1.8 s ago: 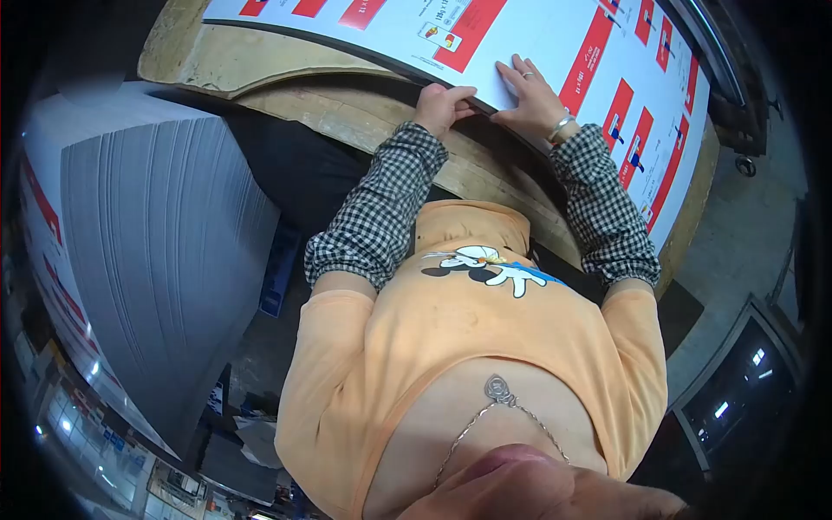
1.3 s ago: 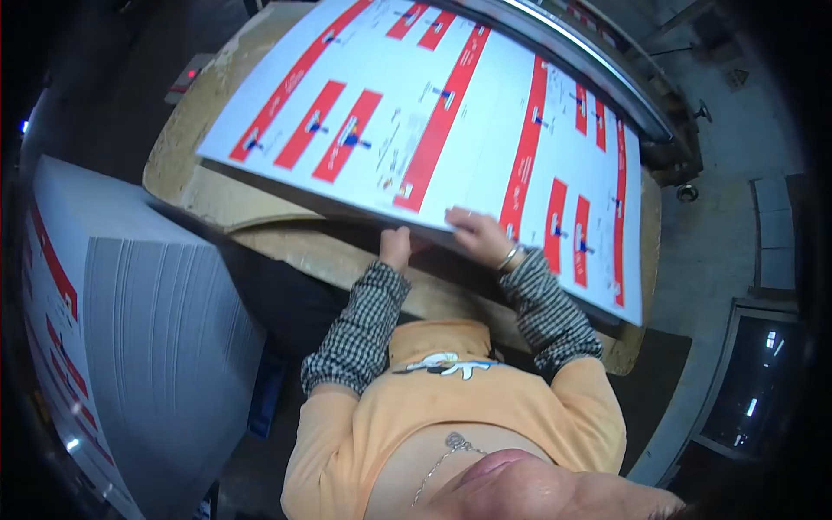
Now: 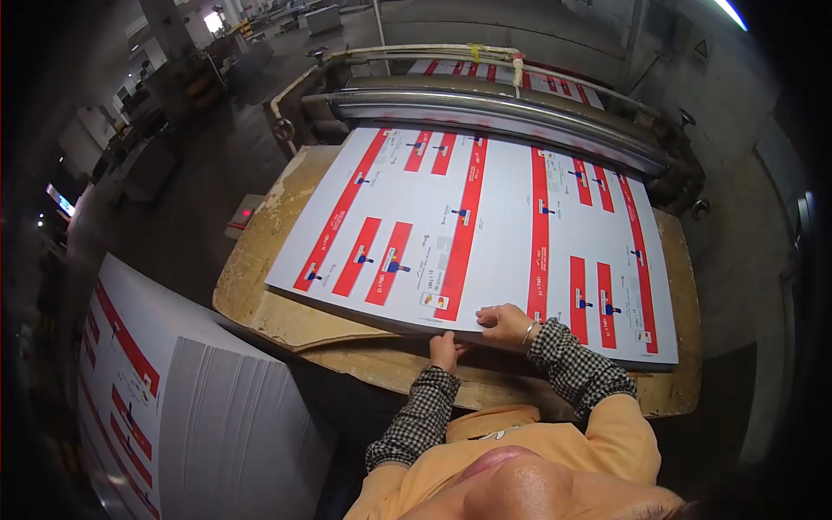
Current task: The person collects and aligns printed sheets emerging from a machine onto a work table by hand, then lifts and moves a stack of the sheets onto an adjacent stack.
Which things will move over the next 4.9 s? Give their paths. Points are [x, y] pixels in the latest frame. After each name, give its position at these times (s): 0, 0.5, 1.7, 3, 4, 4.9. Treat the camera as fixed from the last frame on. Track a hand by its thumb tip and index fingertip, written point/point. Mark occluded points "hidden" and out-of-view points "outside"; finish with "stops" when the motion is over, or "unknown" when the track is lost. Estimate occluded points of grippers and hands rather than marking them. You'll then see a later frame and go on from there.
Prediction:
red and white printed sheet: [491, 216] [499, 161] hidden hidden hidden hidden
red and white printed sheet: hidden [484, 251] [503, 228] hidden hidden hidden
red and white printed sheet: hidden hidden hidden [481, 227] [487, 178] hidden
red and white printed sheet: hidden hidden hidden hidden [471, 249] [481, 219]
left hand: [453, 330]/[459, 330] [460, 328]/[462, 326] [452, 329]/[461, 328] [446, 326]/[457, 313] [460, 328]/[458, 316] [461, 331]/[458, 322]
right hand: [486, 330]/[482, 318] [479, 349]/[469, 309] [486, 314]/[489, 313] [488, 326]/[480, 317] [479, 336]/[474, 293] [485, 307]/[488, 302]

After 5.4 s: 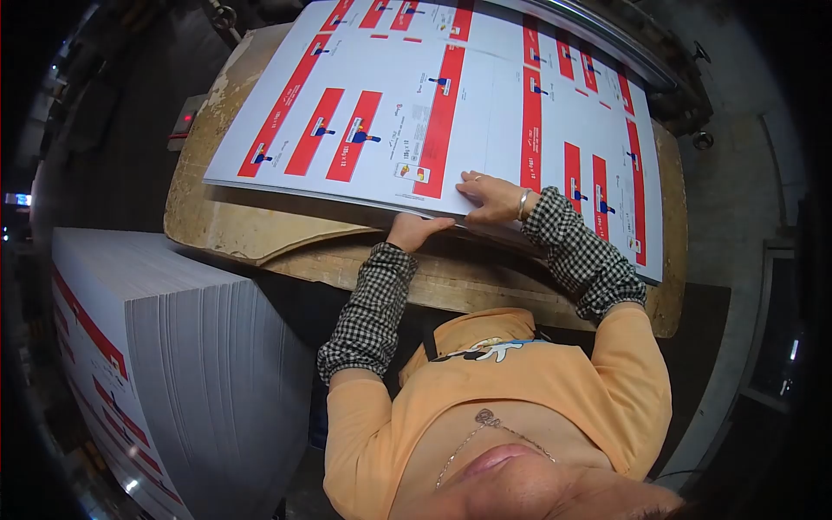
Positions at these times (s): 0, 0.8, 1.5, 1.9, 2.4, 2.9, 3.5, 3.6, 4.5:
red and white printed sheet: [468, 114] [482, 98] [499, 83] hidden hidden hidden hidden hidden hidden
red and white printed sheet: hidden hidden [473, 199] [476, 115] [481, 103] [491, 57] hidden hidden hidden
red and white printed sheet: hidden hidden hidden hidden hidden [468, 132] [477, 113] [477, 111] hidden
left hand: [448, 225]/[444, 206] [450, 223]/[446, 213] [461, 241]/[454, 221] [448, 235]/[443, 217] [448, 234]/[443, 218] [449, 235]/[444, 215] [446, 234]/[441, 226] stops
right hand: [471, 221]/[461, 186] [475, 197]/[469, 189] [470, 185]/[482, 170] [471, 219]/[461, 204] [469, 221]/[461, 207] [463, 238]/[452, 186] [468, 223]/[461, 206] [469, 218]/[462, 201] [473, 211]/[463, 199]

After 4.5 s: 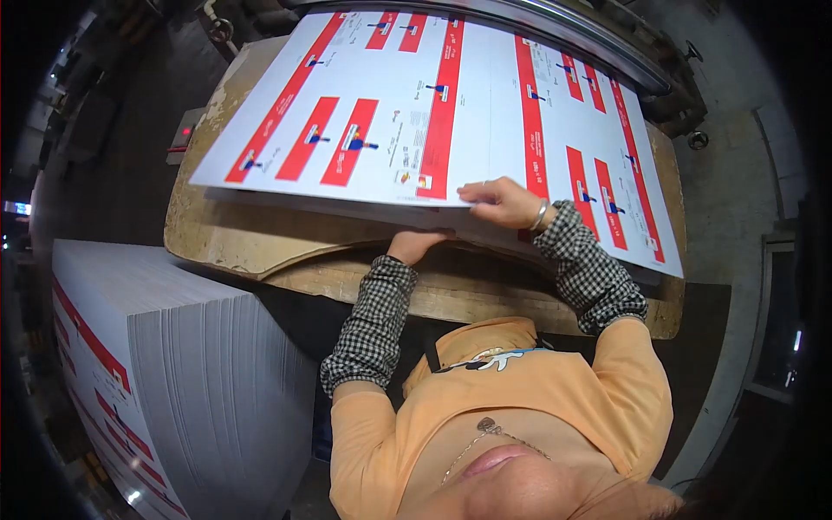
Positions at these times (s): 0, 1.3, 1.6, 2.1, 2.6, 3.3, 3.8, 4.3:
red and white printed sheet: hidden [473, 104] [471, 80] [486, 22] hidden hidden hidden hidden
red and white printed sheet: hidden hidden [449, 191] [468, 108] [469, 101] hidden hidden hidden
red and white printed sheet: hidden hidden hidden hidden hidden [467, 105] [483, 101] [487, 40]
red and white printed sheet: hidden hidden hidden hidden hidden hidden [459, 219] [471, 124]
right hand: [477, 208]/[465, 196] [473, 218]/[464, 205] [464, 184]/[468, 164] [473, 201]/[467, 190] [471, 212]/[464, 196] [474, 190]/[467, 187] [472, 205]/[465, 193] [471, 231]/[460, 181]

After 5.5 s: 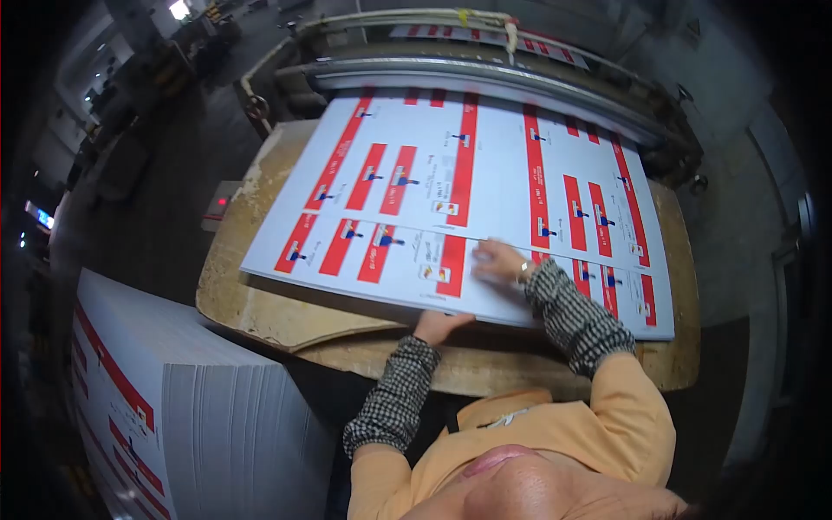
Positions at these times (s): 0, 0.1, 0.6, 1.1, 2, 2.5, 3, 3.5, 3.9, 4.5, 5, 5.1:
red and white printed sheet: [465, 273] [484, 241] [479, 186] [487, 172] hidden hidden hidden hidden hidden hidden hidden hidden
red and white printed sheet: hidden hidden hidden [466, 280] [489, 197] [493, 139] hidden hidden hidden hidden hidden hidden
red and white printed sheet: hidden hidden hidden hidden hidden [482, 226] [489, 193] [485, 184] hidden hidden hidden hidden
red and white printed sheet: hidden hidden hidden hidden hidden hidden hidden [475, 254] [476, 221] [478, 221] hidden hidden
red and white printed sheet: hidden hidden hidden hidden hidden hidden hidden hidden hidden [468, 300] [479, 230] [474, 217]
right hand: [475, 276]/[475, 251] [475, 313]/[463, 272] [489, 278]/[478, 271] [476, 270]/[480, 248] [483, 304]/[476, 293] [482, 321]/[468, 270] [487, 293]/[480, 284] [475, 296]/[471, 258] [487, 292]/[479, 278] [485, 286]/[479, 274] [484, 302]/[476, 281] [487, 284]/[479, 277]

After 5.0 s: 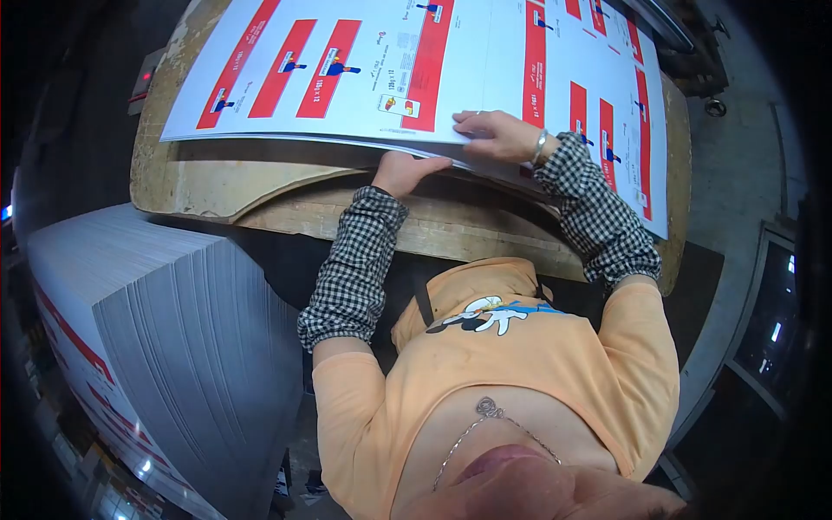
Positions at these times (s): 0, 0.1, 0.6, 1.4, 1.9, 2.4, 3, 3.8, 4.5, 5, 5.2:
red and white printed sheet: [468, 58] [464, 40] [472, 23] hidden hidden hidden hidden hidden hidden hidden hidden
red and white printed sheet: hidden hidden hidden [476, 8] [495, 3] outside hidden hidden hidden hidden hidden
red and white printed sheet: hidden hidden hidden hidden [452, 129] [503, 39] [500, 15] hidden hidden hidden hidden
red and white printed sheet: hidden hidden hidden hidden hidden hidden [468, 143] [492, 11] outside hidden hidden
red and white printed sheet: hidden hidden hidden hidden hidden hidden hidden hidden [487, 57] [508, 5] [494, 11]
right hand: [467, 148]/[457, 120] [476, 126]/[465, 116] [477, 146]/[464, 132] [482, 121]/[469, 111] [462, 98]/[466, 89] [469, 136]/[464, 130] [463, 115]/[461, 107] [474, 134]/[463, 124] [454, 176]/[438, 117] [484, 127]/[471, 117] [468, 153]/[459, 141]

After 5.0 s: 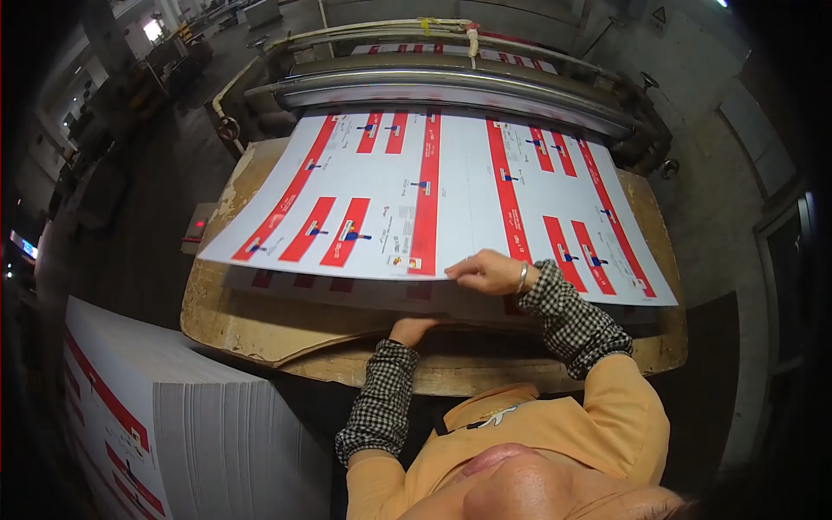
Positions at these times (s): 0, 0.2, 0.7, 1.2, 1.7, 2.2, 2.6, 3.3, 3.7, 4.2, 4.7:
red and white printed sheet: [455, 188] [451, 193] [453, 137] hidden hidden hidden hidden hidden hidden hidden hidden
red and white printed sheet: hidden hidden [450, 220] [449, 192] [455, 177] [460, 126] hidden hidden hidden hidden hidden
red and white printed sheet: hidden hidden hidden hidden [443, 290] [447, 213] [452, 199] [450, 189] [457, 138] hidden hidden
red and white printed sheet: hidden hidden hidden hidden hidden hidden hidden [437, 300] [451, 226] [448, 200] [446, 165]
left hand: [441, 319]/[438, 310] [444, 315]/[440, 311] [447, 318]/[442, 298] [443, 317]/[441, 308] [445, 318]/[440, 307] [445, 320]/[440, 303] [443, 319]/[440, 308] [437, 312]/[432, 311] [441, 315]/[439, 302] [427, 317]/[421, 321] [427, 309]/[421, 293]
right hand: [463, 281]/[454, 275] [460, 303]/[453, 295] [455, 324]/[439, 275] [461, 268]/[455, 266] [455, 267]/[453, 265] [452, 312]/[441, 277] [454, 311]/[445, 288] [454, 289]/[450, 283] [442, 314]/[432, 282] [452, 295]/[441, 286] [447, 249]/[452, 243]

